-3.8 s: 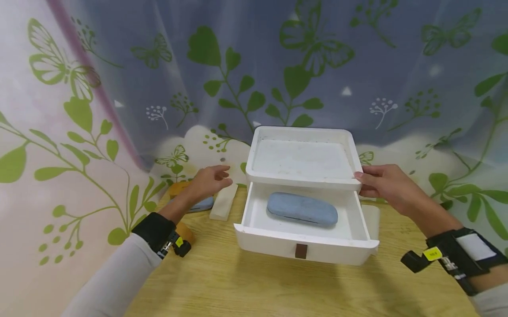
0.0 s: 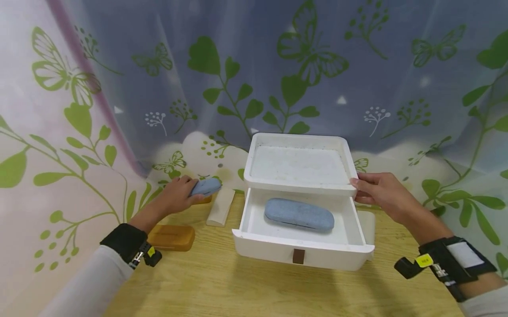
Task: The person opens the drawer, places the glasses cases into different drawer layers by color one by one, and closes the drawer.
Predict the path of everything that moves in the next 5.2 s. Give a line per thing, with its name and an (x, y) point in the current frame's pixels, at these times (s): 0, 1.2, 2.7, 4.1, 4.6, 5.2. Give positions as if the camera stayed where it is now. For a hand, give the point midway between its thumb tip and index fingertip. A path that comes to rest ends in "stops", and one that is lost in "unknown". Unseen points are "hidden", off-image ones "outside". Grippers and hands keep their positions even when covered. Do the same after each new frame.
blue glasses case: (202, 188) (218, 184) (263, 201) (287, 227) (293, 230) (293, 232)
blue glasses case: (299, 215) (299, 215) (299, 215) (299, 215) (311, 214) (311, 211)
left hand: (204, 187) (219, 181) (263, 197) (290, 225) (290, 227) (290, 230)

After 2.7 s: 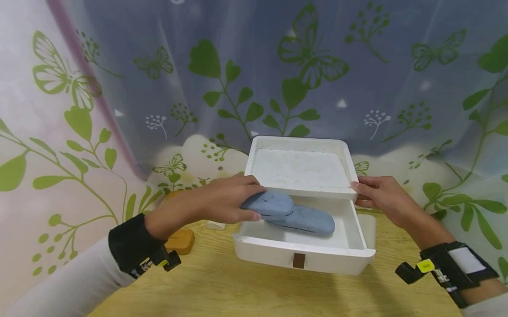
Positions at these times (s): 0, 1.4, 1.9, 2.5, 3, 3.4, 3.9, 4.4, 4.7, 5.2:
blue glasses case: (264, 204) (288, 230) (293, 233) (293, 235) (292, 235) stops
blue glasses case: (303, 220) (303, 220) (312, 218) (311, 214) stops
left hand: (263, 200) (290, 228) (291, 231) (290, 234) (292, 235) (294, 232) (299, 216) (286, 223) (282, 245) (283, 263)

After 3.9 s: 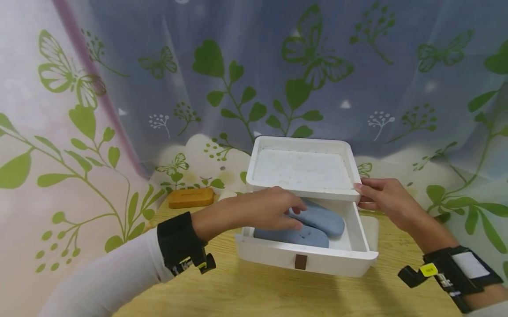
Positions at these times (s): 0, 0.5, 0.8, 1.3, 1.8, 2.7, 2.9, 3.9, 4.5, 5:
white drawer with brown pull tab: (302, 246) (302, 246) (302, 246) (302, 246) (302, 246) (303, 247) (303, 247) (303, 240) (303, 229) (302, 221)
left hand: (302, 217) (289, 224) (285, 245) (285, 263) (291, 267) (305, 265) (305, 265) (304, 254) (305, 242) (304, 233)

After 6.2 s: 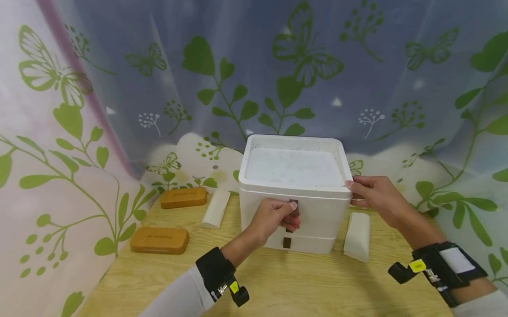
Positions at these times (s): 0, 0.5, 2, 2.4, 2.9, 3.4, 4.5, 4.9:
left hand: (297, 208) (296, 208) (287, 226) (290, 225) (290, 226) (289, 229) (288, 242) (288, 247)

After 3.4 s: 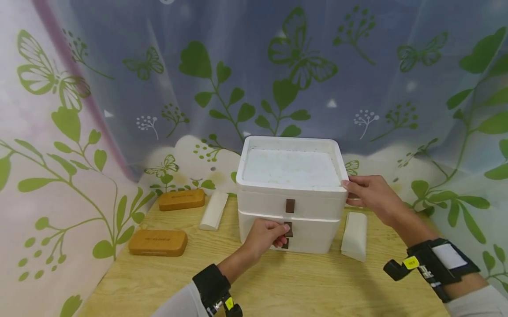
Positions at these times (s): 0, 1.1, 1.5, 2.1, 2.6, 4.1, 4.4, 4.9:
white drawer with brown pull tab: (290, 229) (289, 232) (289, 236) (289, 239) (289, 243) (290, 253) (290, 256) (290, 257)
left hand: (287, 230) (285, 242) (285, 247) (285, 254) (285, 259) (286, 277) (285, 279) (286, 282)

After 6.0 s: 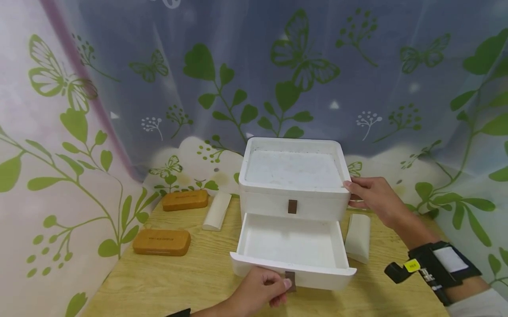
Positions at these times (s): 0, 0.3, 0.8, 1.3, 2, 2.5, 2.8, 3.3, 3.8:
left hand: (287, 283) (287, 284) (281, 275) (268, 259) (234, 212) (226, 202) (224, 201) (222, 203) (221, 206)

